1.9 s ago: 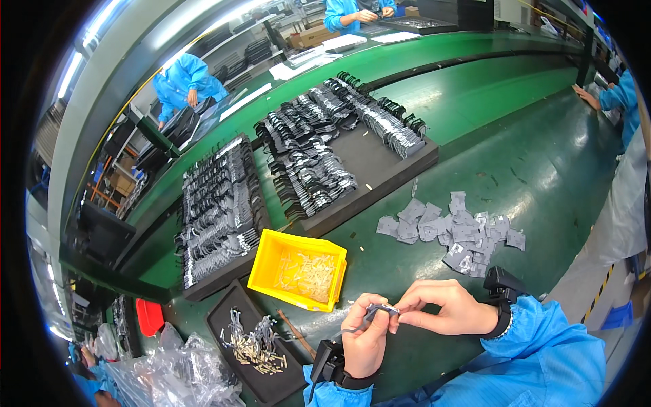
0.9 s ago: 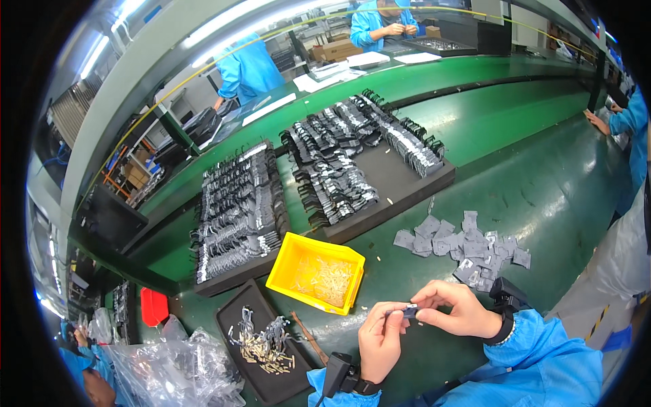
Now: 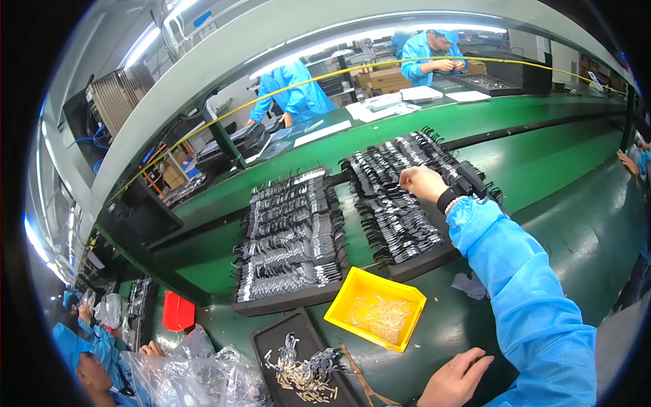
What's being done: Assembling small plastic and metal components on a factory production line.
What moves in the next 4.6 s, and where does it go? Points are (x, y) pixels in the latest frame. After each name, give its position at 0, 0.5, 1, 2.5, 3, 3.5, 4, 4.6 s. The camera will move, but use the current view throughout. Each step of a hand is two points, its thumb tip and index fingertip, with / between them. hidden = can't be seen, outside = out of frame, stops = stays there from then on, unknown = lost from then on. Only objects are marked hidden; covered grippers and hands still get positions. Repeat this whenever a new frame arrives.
thin black and silver flex cable: hidden hidden hidden (336, 386) (389, 339) (380, 314) (383, 317) (386, 321)
left hand: (484, 370)/(489, 359) (471, 374)/(482, 353) (295, 389)/(291, 384) (324, 395)/(323, 392) (382, 344)/(380, 324) (371, 335)/(374, 332) (380, 341)/(379, 337) (368, 339)/(365, 327)
right hand: (405, 184)/(403, 183) (420, 181)/(414, 176) (452, 406)/(451, 402) (408, 393)/(390, 390) (404, 332)/(400, 335) (405, 320)/(406, 311) (395, 342)/(395, 335) (403, 326)/(401, 319)

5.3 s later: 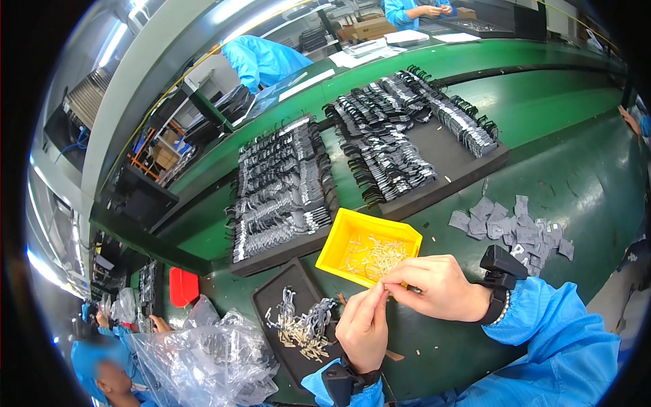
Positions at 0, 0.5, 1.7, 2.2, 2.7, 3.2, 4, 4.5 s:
thin black and silver flex cable: (391, 288) hidden hidden (381, 274) (383, 277) (386, 279) (383, 284) (409, 307)
left hand: (384, 295)/(379, 283) (385, 294)/(381, 283) (382, 296)/(371, 287) (375, 290)/(360, 275) (381, 295)/(364, 283) (382, 292)/(367, 280) (391, 294)/(375, 276) (400, 299)/(386, 287)
right hand: (394, 288)/(392, 281) (397, 283)/(397, 278) (396, 290)/(394, 286) (402, 258)/(402, 251) (396, 293)/(402, 286) (407, 256)/(410, 250) (402, 290)/(404, 283) (424, 306)/(417, 306)

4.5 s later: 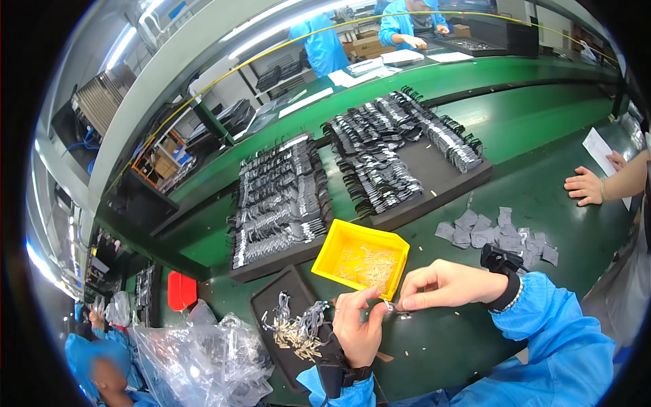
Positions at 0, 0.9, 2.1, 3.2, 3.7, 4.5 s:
thin black and silver flex cable: (395, 308) (479, 324) (488, 289) (449, 277) (446, 290) (437, 282)
small gray plastic plate: hidden hidden (460, 265) (437, 295) (420, 304) hidden
left hand: (387, 302)/(374, 290) (477, 257)/(469, 224) (468, 269)/(462, 254) (435, 307)/(440, 289) (414, 302)/(421, 297) (416, 300)/(421, 295)
right hand: (408, 306)/(403, 307) (487, 336)/(486, 337) (491, 298)/(486, 304) (452, 288)/(445, 293) (451, 298)/(437, 303) (439, 297)/(434, 307)

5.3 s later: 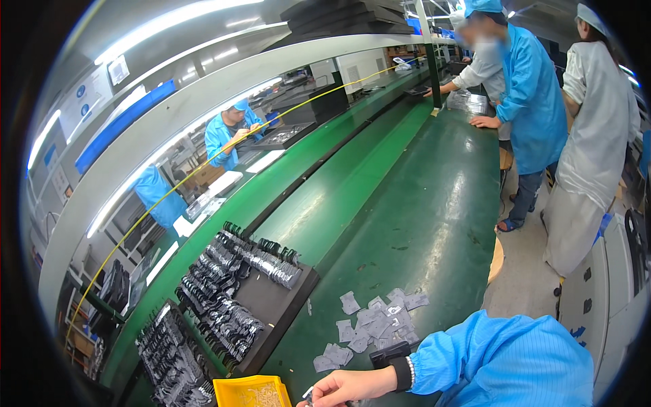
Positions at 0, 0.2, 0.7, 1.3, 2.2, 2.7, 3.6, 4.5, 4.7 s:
thin black and silver flex cable: (308, 396) (308, 395) (312, 399) (323, 396) (325, 400) (323, 394) (325, 397) stops
right hand: outside outside (321, 406)/outside (330, 399)/(331, 402) (330, 406)/outside (329, 400)/(331, 401) (330, 399)/(331, 404) (334, 406)/outside (335, 406)/outside

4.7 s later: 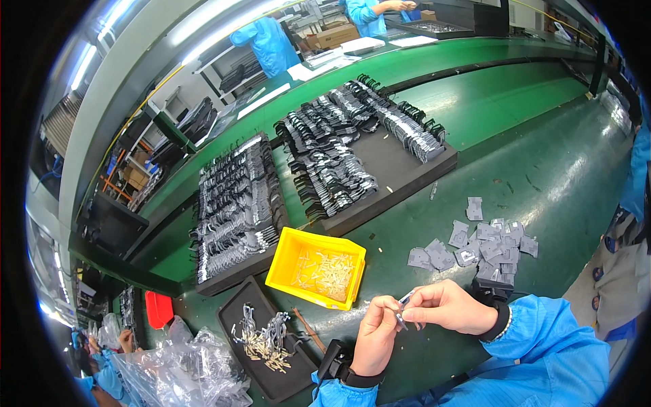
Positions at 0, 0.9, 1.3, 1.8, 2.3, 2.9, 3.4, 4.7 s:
small gray plastic plate: (401, 319) (402, 319) (402, 319) (402, 319) (402, 320) (401, 318) (399, 317) (401, 305)

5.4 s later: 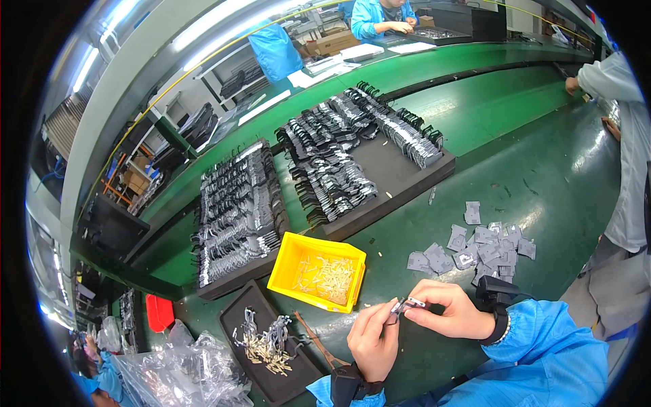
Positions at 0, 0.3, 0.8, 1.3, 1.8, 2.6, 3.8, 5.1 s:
thin black and silver flex cable: (409, 302) (402, 309) (401, 305) (396, 304) (395, 304) (395, 310) (394, 314) (384, 315)
small gray plastic plate: (394, 314) (389, 315) (381, 315) (385, 313) (385, 314) (387, 316) (386, 321) (376, 321)
left hand: (394, 314)/(393, 300) (392, 313)/(390, 299) (391, 312)/(386, 300) (398, 311)/(394, 294) (397, 311)/(397, 297) (397, 315)/(397, 303) (401, 319)/(398, 310) (389, 318)/(380, 300)
right hand: (410, 316)/(405, 311) (411, 315)/(408, 308) (415, 304)/(410, 294) (411, 313)/(408, 303) (412, 313)/(408, 304) (413, 317)/(407, 309) (412, 322)/(406, 315) (397, 318)/(396, 314)

